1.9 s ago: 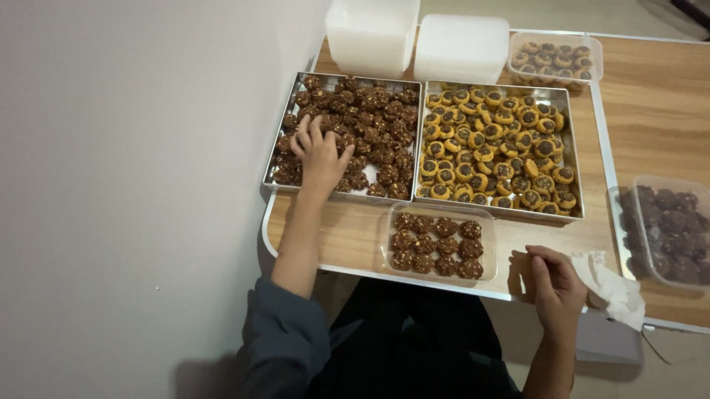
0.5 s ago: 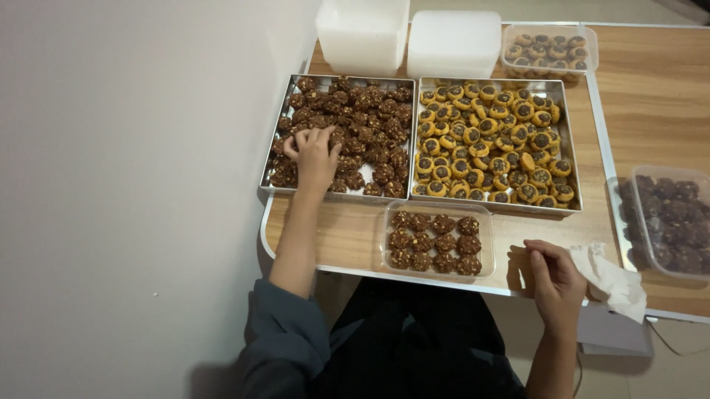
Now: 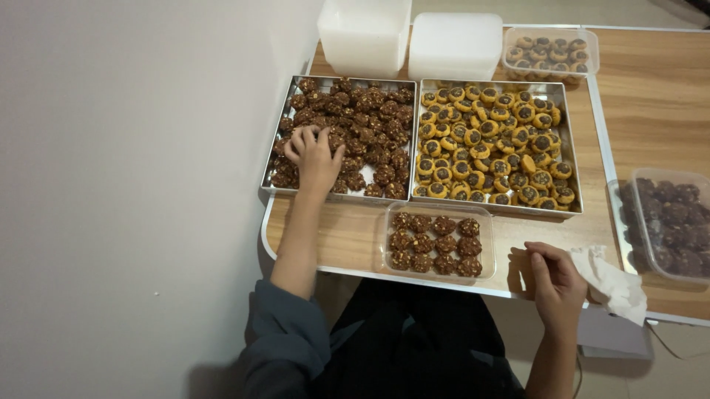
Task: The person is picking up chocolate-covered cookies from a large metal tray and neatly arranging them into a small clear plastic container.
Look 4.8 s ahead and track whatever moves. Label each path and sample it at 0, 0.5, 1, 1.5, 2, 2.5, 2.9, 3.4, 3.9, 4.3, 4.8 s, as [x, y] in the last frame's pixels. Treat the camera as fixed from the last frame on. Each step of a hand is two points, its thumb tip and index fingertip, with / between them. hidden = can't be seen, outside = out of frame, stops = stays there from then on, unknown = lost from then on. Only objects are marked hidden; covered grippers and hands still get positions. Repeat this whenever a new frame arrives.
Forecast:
chocolate nut cookie: [352, 165] [351, 164] [351, 163] [350, 161] [355, 168] [360, 169] [364, 171] [361, 172] [364, 168] [396, 197] [407, 222]
left hand: [346, 147]/[331, 132] [364, 155]/[352, 139] [366, 158]/[352, 149] [368, 169]/[355, 163] [370, 179]/[360, 172] [375, 181]/[368, 165] [374, 185]/[371, 163] [372, 184]/[361, 169] [373, 180]/[361, 167] [403, 214]/[401, 199] [411, 237]/[408, 215]

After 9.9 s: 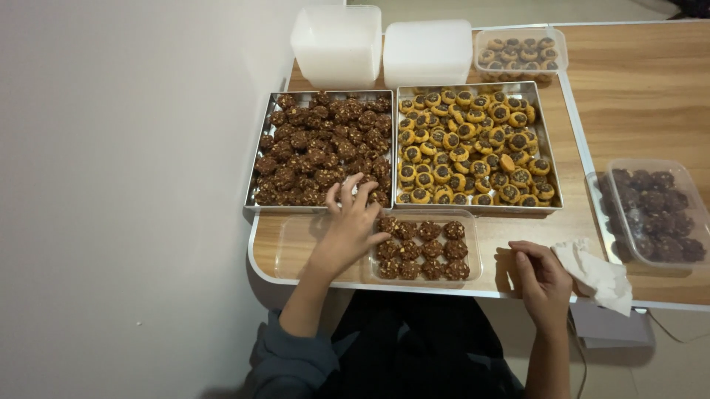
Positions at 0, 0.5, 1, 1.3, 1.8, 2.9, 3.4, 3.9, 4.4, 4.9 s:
left hand: [395, 240]/[376, 224] [397, 239]/[382, 222] [395, 238]/[381, 223] [396, 240]/[380, 223] [262, 263]/[259, 256] [256, 223]/[237, 214] [346, 119]/[346, 105] [372, 115]/[363, 104] [383, 102]/[368, 88] [387, 105]/[369, 85]
right hand: [522, 253]/[514, 247] [522, 253]/[514, 245] [523, 253]/[514, 247] [523, 253]/[514, 247] [520, 251]/[511, 243] [521, 250]/[519, 240] [514, 249]/[515, 237] [510, 248]/[514, 235] [510, 246]/[511, 235] [510, 240]/[510, 235]

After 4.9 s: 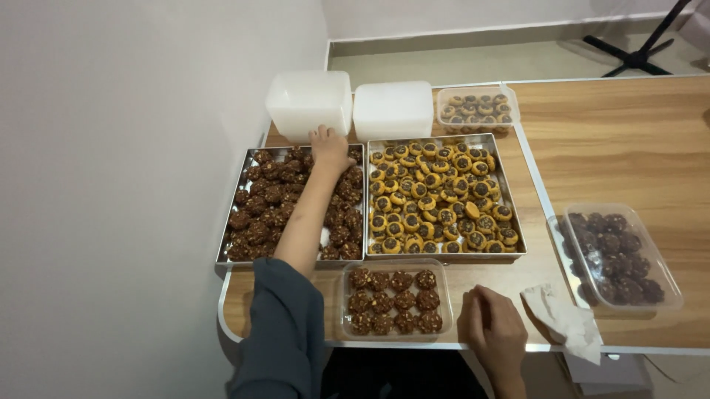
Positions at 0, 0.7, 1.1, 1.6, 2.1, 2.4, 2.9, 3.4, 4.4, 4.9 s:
chocolate nut cookie: hidden [344, 155] [375, 249] [382, 275] [379, 279] stops
left hand: [358, 162]/[340, 145] [360, 168]/[346, 146] [376, 269]/[379, 241] [381, 293]/[385, 272] [378, 296]/[381, 276] [378, 298]/[380, 274] [377, 300]/[379, 274] [371, 297]/[372, 272] [369, 300]/[360, 279] [386, 300]/[371, 280]

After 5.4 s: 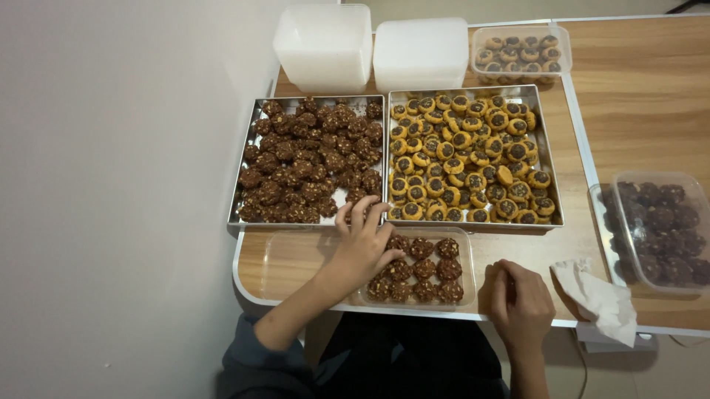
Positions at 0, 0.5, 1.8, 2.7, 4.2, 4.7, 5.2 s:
left hand: [407, 260]/[388, 235] [407, 262]/[384, 247] [402, 263]/[384, 246] [382, 254]/[373, 241] [241, 252]/[245, 246] [246, 251]/[246, 249] [221, 213]/[224, 209]

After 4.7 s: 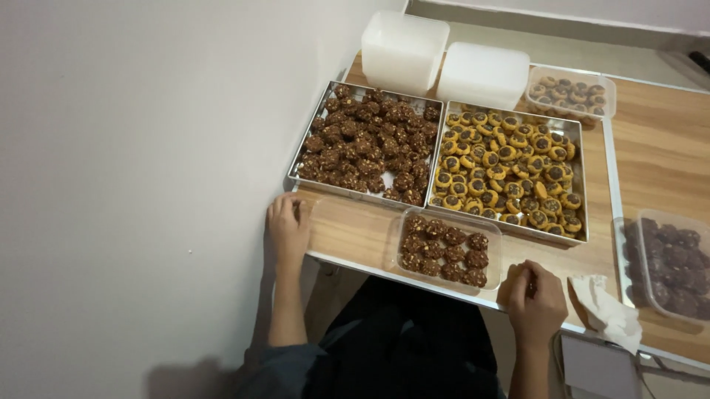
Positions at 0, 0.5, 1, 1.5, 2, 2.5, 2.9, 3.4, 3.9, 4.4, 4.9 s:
chocolate nut cookie: [317, 124] [317, 124] hidden hidden hidden hidden hidden [323, 111] [331, 92] [452, 223] [453, 230]
left hand: [302, 205]/[301, 203] [286, 168]/[288, 165] [305, 114]/[314, 105] [311, 125]/[321, 115] [312, 126]/[321, 118] [313, 121]/[319, 119] [308, 126]/[318, 117] [327, 118]/[321, 108] [325, 96]/[324, 91] [453, 241]/[453, 217] [457, 244]/[457, 225]
right hand: [532, 270]/[526, 264] [535, 270]/[524, 266] [533, 269]/[523, 265] [527, 261]/[522, 263] [534, 267]/[524, 263] [534, 267]/[524, 262] [534, 266]/[524, 263] [536, 266]/[525, 263] [535, 270]/[525, 265] [499, 262]/[510, 244] [460, 249]/[461, 224]

